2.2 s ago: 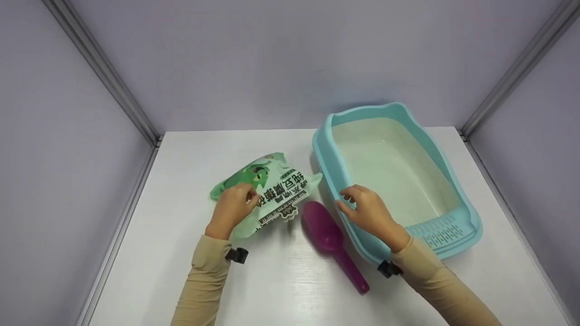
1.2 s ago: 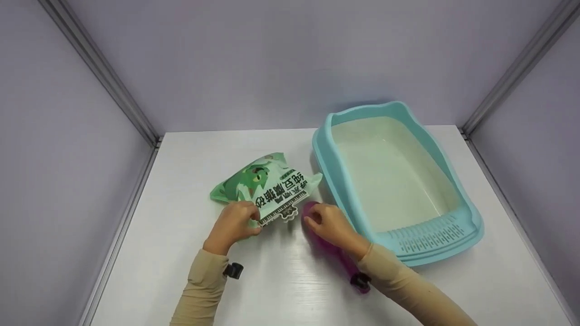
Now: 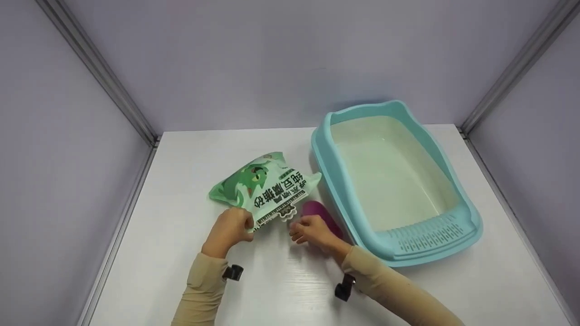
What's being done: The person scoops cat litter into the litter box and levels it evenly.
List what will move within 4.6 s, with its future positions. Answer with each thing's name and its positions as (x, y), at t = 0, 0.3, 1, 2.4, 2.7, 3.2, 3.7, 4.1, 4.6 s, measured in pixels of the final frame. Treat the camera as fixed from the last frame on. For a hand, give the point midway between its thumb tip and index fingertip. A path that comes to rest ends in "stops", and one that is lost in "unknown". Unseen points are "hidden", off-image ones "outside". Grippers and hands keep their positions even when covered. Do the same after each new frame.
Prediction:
metal bag clip: (283, 207) (283, 207) (282, 209) (282, 209) (283, 209) (285, 211) (287, 214) (286, 220) (286, 225)
right hand: (290, 227) (287, 219) (285, 214) (284, 212) (285, 213) (287, 216) (289, 219) (289, 223) (288, 227)

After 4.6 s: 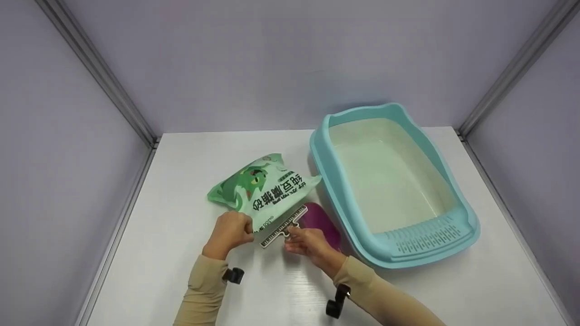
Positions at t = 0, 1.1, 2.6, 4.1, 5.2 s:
metal bag clip: (285, 227) (279, 244) (274, 259) stops
right hand: (287, 229) (281, 244) (279, 259) (281, 261) (284, 259)

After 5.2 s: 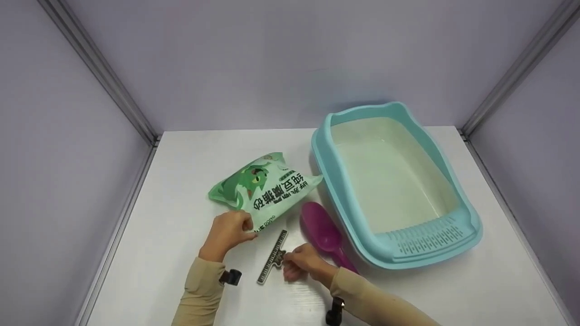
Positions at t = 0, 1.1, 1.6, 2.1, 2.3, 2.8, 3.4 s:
left hand: (255, 231) (257, 213) (264, 221) (268, 226) stops
right hand: (284, 259) (286, 246) (285, 239) (282, 232) stops

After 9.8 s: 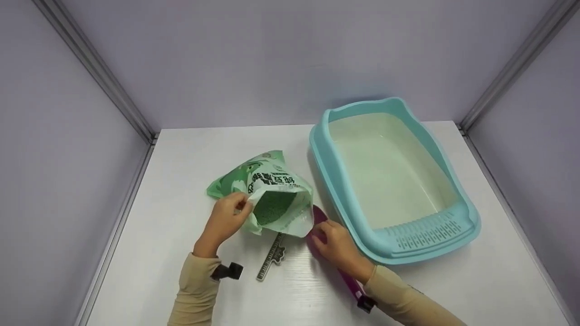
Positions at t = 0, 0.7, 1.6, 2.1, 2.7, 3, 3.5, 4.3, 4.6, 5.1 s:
purple plastic scoop: (328, 244) (328, 244) (329, 246) (328, 246) (327, 247) (327, 248) (330, 251) (340, 252) (336, 245) (331, 234)
right hand: (316, 233) (331, 254) (337, 266) (337, 267) (338, 264) (340, 266) (351, 271) (371, 271) (365, 265) (359, 257)

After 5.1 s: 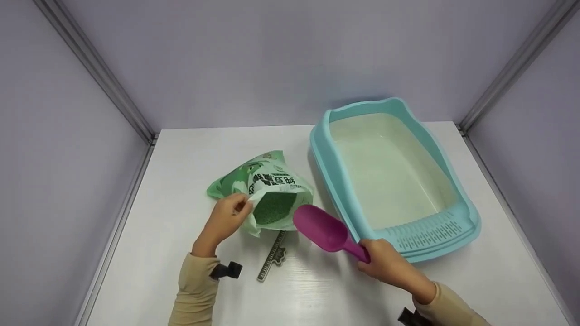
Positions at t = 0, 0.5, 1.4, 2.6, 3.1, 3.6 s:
purple plastic scoop: (332, 235) (328, 231) (316, 229) (312, 229) stops
right hand: (360, 257) (353, 252) (341, 250) (333, 243) (333, 241) (328, 236)

